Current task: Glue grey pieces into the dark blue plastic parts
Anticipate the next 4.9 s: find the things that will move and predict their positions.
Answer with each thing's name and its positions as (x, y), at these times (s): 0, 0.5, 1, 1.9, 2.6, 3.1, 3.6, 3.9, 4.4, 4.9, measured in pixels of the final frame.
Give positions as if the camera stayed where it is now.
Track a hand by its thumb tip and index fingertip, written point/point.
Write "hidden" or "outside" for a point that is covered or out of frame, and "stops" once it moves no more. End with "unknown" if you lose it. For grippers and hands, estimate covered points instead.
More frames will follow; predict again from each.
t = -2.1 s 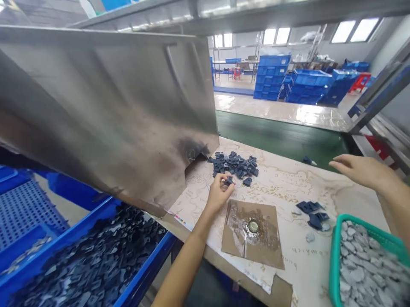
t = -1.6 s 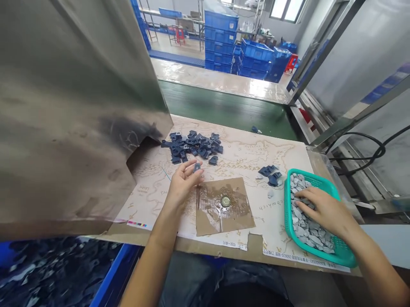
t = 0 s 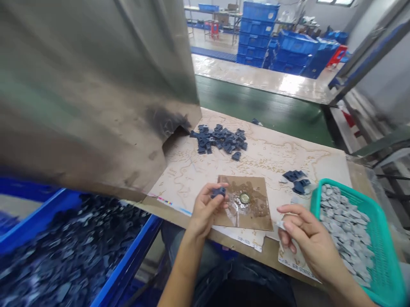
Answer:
dark blue plastic part: (218, 193) (209, 194) (210, 195) (244, 225) (256, 222) (247, 219) (292, 145) (296, 127) (286, 129) (286, 129)
small grey piece: (281, 224) (239, 196) (237, 196) (265, 217) (265, 218) (259, 216) (299, 145) (296, 140) (290, 133) (290, 133)
dark blue plastic part: hidden hidden hidden hidden hidden hidden hidden (203, 150) (194, 153) (195, 155)
left hand: (224, 193)/(218, 187) (219, 196)/(216, 192) (219, 197)/(218, 192) (245, 226)/(242, 225) (252, 227)/(253, 226) (249, 225)/(251, 220) (206, 148)/(201, 140) (207, 152)/(206, 146) (198, 153)/(195, 143) (200, 156)/(198, 149)
right hand: (282, 216)/(274, 213) (244, 199)/(240, 196) (245, 197)/(241, 198) (259, 224)/(260, 215) (258, 224)/(259, 217) (250, 220)/(248, 217) (298, 148)/(299, 150) (295, 128)/(295, 136) (336, 218)/(340, 223) (333, 235)/(332, 237)

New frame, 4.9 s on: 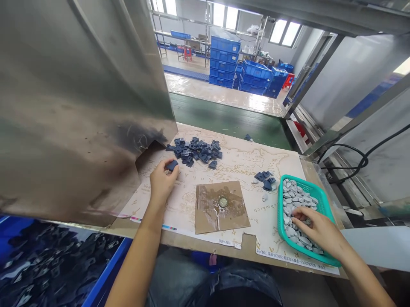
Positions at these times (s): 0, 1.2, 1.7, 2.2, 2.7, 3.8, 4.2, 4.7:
dark blue plastic part: (172, 165) (177, 166) (213, 211) (194, 219) (193, 218) (221, 224) stops
small grey piece: hidden (287, 201) (246, 213) (224, 198) (221, 200) (234, 214) stops
left hand: (177, 166)/(174, 160) (184, 169)/(179, 162) (221, 216)/(218, 207) (201, 221)/(196, 214) (201, 219)/(197, 212) (221, 225)/(217, 229) (225, 224)/(218, 231) (223, 225)/(219, 226)
right hand: (292, 216)/(293, 219) (286, 203)/(285, 202) (245, 212)/(240, 208) (225, 201)/(221, 197) (223, 200)/(221, 202) (234, 220)/(228, 215) stops

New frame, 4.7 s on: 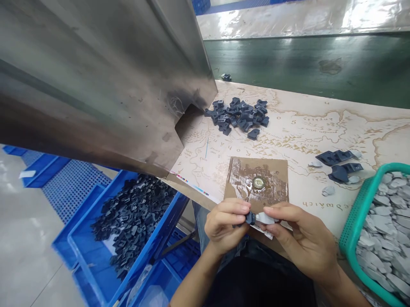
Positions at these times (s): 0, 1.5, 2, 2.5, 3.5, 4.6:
dark blue plastic part: (250, 218) (243, 211) (245, 213) (331, 171) (202, 81) (202, 81)
small grey piece: (264, 218) (258, 210) (260, 213) (347, 168) (272, 73) (272, 73)
dark blue plastic part: hidden hidden hidden hidden (224, 133) (221, 187)
left hand: (250, 220)/(243, 222) (253, 216)/(247, 202) (248, 212)/(254, 211) (228, 125)/(221, 113) (228, 137)/(228, 131) (228, 189)/(226, 181)
right hand: (266, 222)/(260, 214) (270, 213)/(258, 199) (256, 212)/(249, 200) (337, 178)/(345, 176) (404, 203)/(407, 199) (402, 205)/(409, 202)

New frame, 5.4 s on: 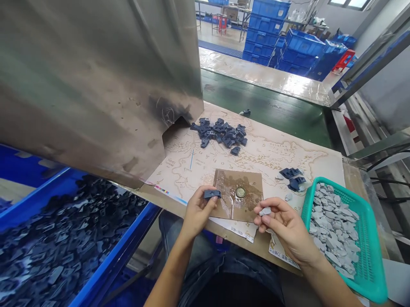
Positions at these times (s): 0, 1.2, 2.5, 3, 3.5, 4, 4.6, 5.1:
dark blue plastic part: (212, 194) (207, 193) (228, 212) (230, 216) (230, 217) (233, 211) (239, 218) (293, 118)
small grey piece: (265, 211) (225, 194) (249, 205) (250, 208) (247, 210) (245, 207) (249, 213) (299, 119)
cardboard square with glue cap: (238, 195) (231, 198) (235, 196) stops
left hand: (219, 196)/(215, 191) (219, 196)/(215, 191) (234, 211)/(233, 209) (239, 220)/(235, 210) (238, 220)/(235, 210) (241, 211)/(237, 208) (241, 208)/(244, 214) (212, 149)/(206, 138)
right hand: (261, 214)/(259, 206) (236, 196)/(234, 194) (251, 211)/(246, 202) (251, 209)/(249, 208) (244, 212)/(245, 209) (250, 208)/(245, 204) (250, 221)/(246, 218) (288, 122)/(291, 128)

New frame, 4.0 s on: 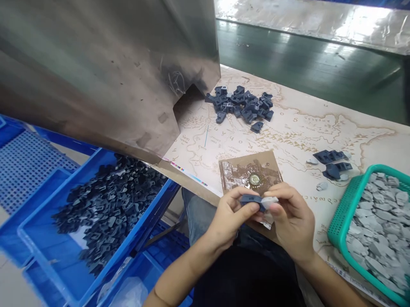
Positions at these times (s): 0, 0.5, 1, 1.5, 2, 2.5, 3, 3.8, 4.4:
dark blue plastic part: (252, 201) (259, 210) (380, 56) (276, 53) stops
small grey piece: (269, 202) (274, 211) (385, 64) (375, 63) stops
dark blue plastic part: hidden hidden hidden (225, 114) (232, 134) (222, 124) (222, 124) (220, 122) (249, 180)
small grey piece: hidden hidden hidden hidden hidden (377, 201) (279, 191) (258, 180) (292, 185)
left hand: (262, 203)/(257, 196) (262, 199)/(265, 204) (230, 125)/(224, 112) (225, 118)/(226, 109) (235, 134)/(239, 128) (229, 126)/(231, 117) (228, 124)/(229, 115) (227, 123)/(223, 119) (260, 185)/(258, 174)
right hand: (275, 201)/(267, 194) (274, 217)/(269, 213) (347, 80)/(349, 91) (408, 102)/outside (378, 197)/(370, 192) (376, 200)/(370, 197) (277, 190)/(272, 187) (259, 179)/(256, 184) (297, 182)/(284, 178)

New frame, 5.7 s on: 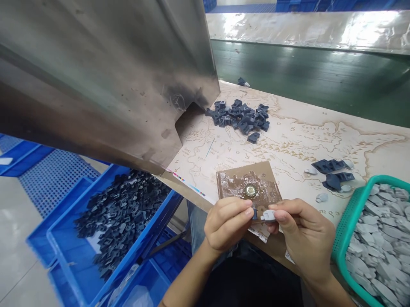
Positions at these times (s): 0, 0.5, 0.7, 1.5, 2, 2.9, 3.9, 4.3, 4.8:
dark blue plastic part: (254, 212) (255, 213) (250, 210) (236, 208) (303, 143) (308, 83) stops
small grey piece: hidden (262, 213) (258, 211) (244, 207) (319, 146) (318, 86) stops
dark blue plastic part: hidden hidden hidden hidden hidden (235, 129) (206, 163) (202, 168) (204, 168)
small grey piece: hidden hidden hidden hidden hidden hidden hidden outside (345, 266)
left hand: (251, 210)/(252, 212) (255, 214)/(254, 213) (253, 212)/(254, 210) (248, 211)/(252, 203) (245, 133)/(242, 115) (236, 134)/(244, 122) (205, 157)/(206, 156) (203, 164)/(200, 161) (198, 167)/(208, 164)
right hand: (274, 205)/(268, 214) (266, 210)/(264, 211) (261, 209)/(260, 212) (251, 200)/(253, 210) (315, 153)/(316, 151) (388, 245)/(390, 239) (385, 262)/(369, 237) outside/(391, 257) (333, 262)/(332, 248)

